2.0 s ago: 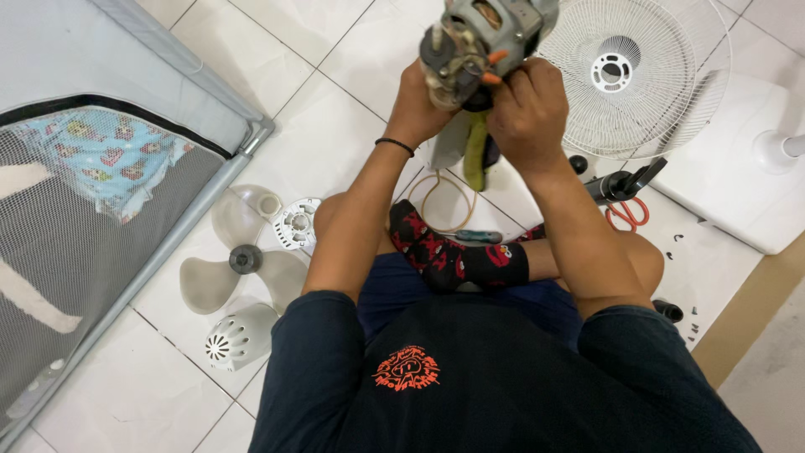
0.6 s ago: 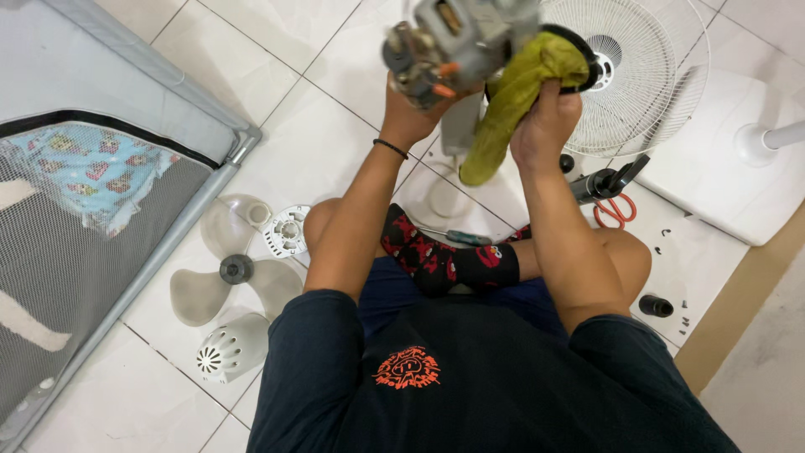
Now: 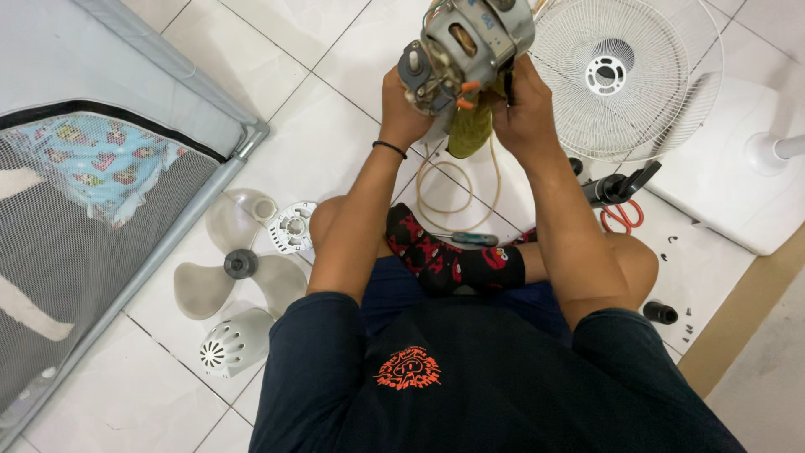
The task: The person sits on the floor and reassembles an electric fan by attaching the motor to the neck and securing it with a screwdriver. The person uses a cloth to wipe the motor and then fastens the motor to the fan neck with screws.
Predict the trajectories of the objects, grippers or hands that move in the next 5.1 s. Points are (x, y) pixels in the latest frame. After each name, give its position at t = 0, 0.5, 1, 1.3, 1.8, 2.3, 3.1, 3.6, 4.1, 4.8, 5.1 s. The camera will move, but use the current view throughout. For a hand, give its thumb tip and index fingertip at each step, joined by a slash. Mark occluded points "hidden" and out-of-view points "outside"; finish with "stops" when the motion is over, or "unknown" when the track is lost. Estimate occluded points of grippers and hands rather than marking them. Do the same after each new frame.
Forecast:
grey fan motor with white neck: (465, 57) (422, 24) (416, 28) (415, 28) (426, 34) (412, 67) (412, 50) (450, 37) (455, 35) (448, 50) (446, 42)
yellow and grey cleaning cloth: (478, 116) (459, 87) (492, 37) (445, 109) (492, 40) (434, 16) (509, 37) (481, 103) (462, 124) (470, 126) (495, 109)
left hand: (454, 90)/(441, 78) (448, 44)/(437, 21) (446, 66)/(433, 19) (437, 66)/(439, 39) (454, 90)/(452, 66) (457, 99)/(454, 71) (454, 94)/(456, 60) (461, 91)/(469, 73) (474, 75)/(469, 29) (454, 77)/(427, 7) (446, 56)/(439, 38)
right hand: (492, 92)/(496, 53) (476, 49)/(483, 36) (497, 8)/outside (459, 72)/(461, 63) (473, 66)/(487, 26) (454, 47)/(450, 6) (443, 85)/(440, 28) (472, 120)/(470, 89) (481, 113)/(479, 83) (483, 94)/(489, 78) (533, 82)/(537, 67)

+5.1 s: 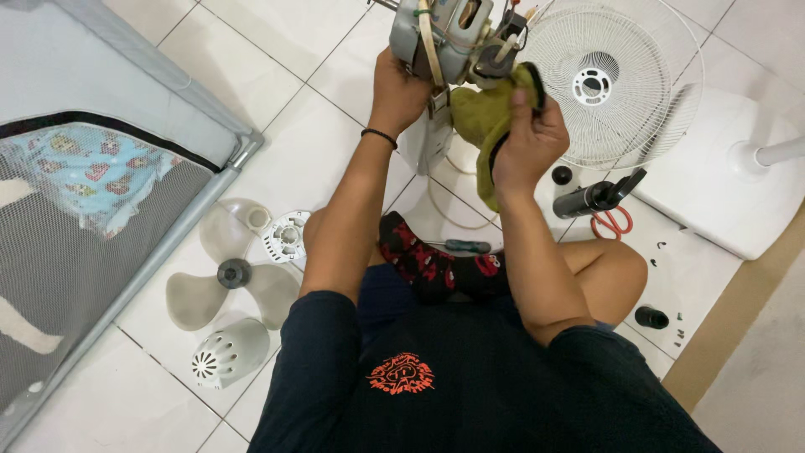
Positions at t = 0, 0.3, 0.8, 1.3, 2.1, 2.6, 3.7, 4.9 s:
grey fan motor with white neck: (443, 57) (442, 55) (447, 52) (454, 54) (474, 59) (455, 55) (435, 57) (411, 58)
yellow and grey cleaning cloth: (491, 120) (501, 101) (493, 98) (494, 102) (509, 106) (489, 106) (483, 90) (440, 112)
left hand: (443, 70)/(436, 53) (447, 67)/(437, 43) (454, 66)/(439, 41) (458, 64)/(449, 39) (473, 77)/(456, 48) (453, 63)/(443, 44) (436, 61)/(424, 40) (415, 68)/(416, 68)
right hand: (526, 94)/(530, 80) (516, 99)/(542, 31) (536, 67)/(543, 43) (520, 67)/(531, 60) (545, 35)/(562, 24) (529, 41)/(549, 31) (445, 123)/(471, 96) (454, 118)/(461, 110)

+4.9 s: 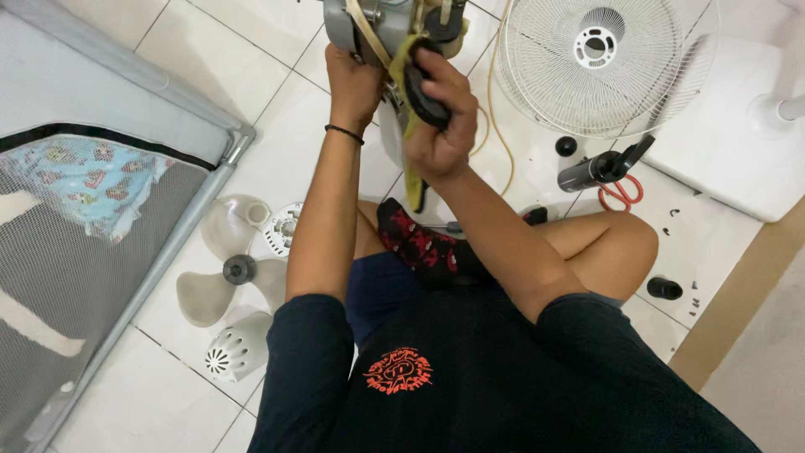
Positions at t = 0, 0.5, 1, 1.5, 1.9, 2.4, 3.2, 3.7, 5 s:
grey fan motor with white neck: (384, 40) (392, 57) (407, 62) (423, 41) (432, 41) (436, 45) (401, 60) (422, 82) (380, 112)
yellow and grey cleaning cloth: (415, 101) (464, 107) (484, 84) (483, 92) (480, 83) (455, 110) (460, 77) (453, 123) (476, 155)
left hand: (389, 50)/(390, 50) (390, 53)/(394, 51) (407, 74)/(406, 64) (427, 62)/(407, 43) (420, 71)/(414, 41) (433, 69)/(423, 31) (397, 49)/(384, 31) (412, 90)/(392, 42) (344, 71)/(332, 65)
right hand: (432, 105)/(437, 97) (494, 111)/(511, 93) (514, 50)/(516, 19) (508, 52)/(484, 15) (532, 5)/outside (506, 2)/outside (456, 87)/(483, 83) (456, 122)/(462, 87) (504, 141)/(503, 130)

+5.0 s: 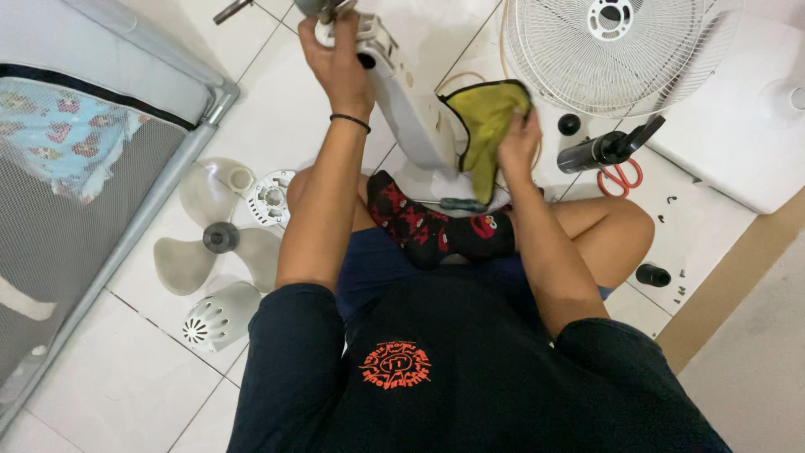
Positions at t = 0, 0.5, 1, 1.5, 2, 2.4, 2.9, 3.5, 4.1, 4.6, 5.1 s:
grey fan motor with white neck: (384, 69) (309, 107) (371, 131) (373, 130) (374, 127) (371, 123) (373, 123) (375, 126) (374, 121) (370, 110) (373, 117)
yellow and grey cleaning cloth: (485, 123) (523, 134) (523, 147) stops
left hand: (344, 17)/(329, 9) (257, 90)/(270, 83) (319, 119)/(330, 112) (326, 123)/(333, 118) (324, 123)/(336, 115) (321, 118)/(339, 104) (325, 125)/(341, 95) (326, 119)/(341, 111) (348, 111)/(348, 118) (350, 112)/(342, 120) (350, 113)/(339, 119)
right hand: (516, 108)/(516, 96) (516, 140)/(565, 111) (427, 167)/(430, 110) (426, 167)/(427, 110) (429, 167)/(429, 104) (426, 151)/(429, 105) (434, 161)/(436, 122) (433, 161)/(427, 101) (436, 151)/(424, 100) (427, 138)/(426, 90) (440, 156)/(433, 109)

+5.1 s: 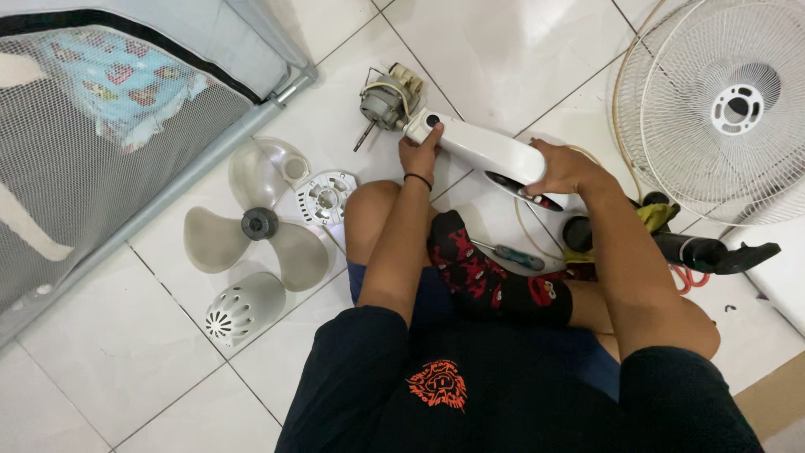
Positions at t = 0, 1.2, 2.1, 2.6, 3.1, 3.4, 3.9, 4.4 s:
grey fan motor with white neck: (463, 138) (478, 139) (478, 142) (493, 145) (495, 143) (517, 152) (505, 151) (505, 151)
teal-handled screwdriver: (509, 254) (509, 254) (509, 254) (509, 254) (509, 254) (509, 254) (506, 245) (538, 203)
left hand: (438, 127)/(421, 128) (426, 120)/(428, 115) (425, 130)/(422, 128) (448, 135)/(448, 135) (445, 132)/(446, 132) (454, 140)/(453, 135) (442, 140)/(439, 133) (524, 179)/(537, 171)
right hand: (528, 198)/(529, 146) (581, 208)/(583, 201) (573, 208)/(585, 184) (595, 203)/(614, 183) (523, 197)/(526, 186) (465, 155)/(472, 122) (520, 256)/(511, 234) (530, 223)/(532, 208)

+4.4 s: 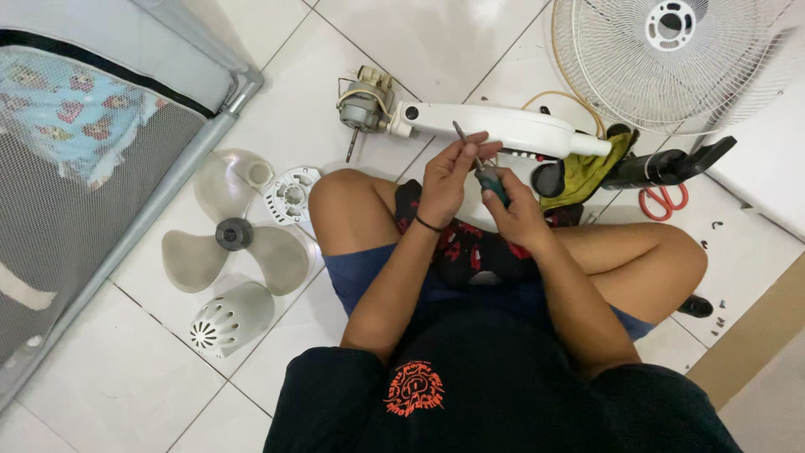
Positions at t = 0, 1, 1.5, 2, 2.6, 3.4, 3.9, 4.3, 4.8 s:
teal-handled screwdriver: (483, 170) (529, 200) (530, 218) (530, 215) (507, 217) (495, 231) (487, 212) (485, 218) (478, 236)
left hand: (470, 149)/(483, 139) (397, 149)/(409, 147) (481, 222)/(484, 215) (476, 223)/(478, 217) (461, 222)/(472, 214) (480, 220)/(497, 192) (451, 176)/(447, 151) (445, 166)/(459, 157) (463, 166)/(473, 160)
right hand: (487, 192)/(487, 177) (514, 217)/(518, 193) (511, 243)/(513, 219) (515, 239)/(517, 217) (507, 232)/(509, 211) (509, 241)/(512, 219) (505, 230)/(522, 207) (509, 228)/(523, 216) (509, 242)/(507, 231)

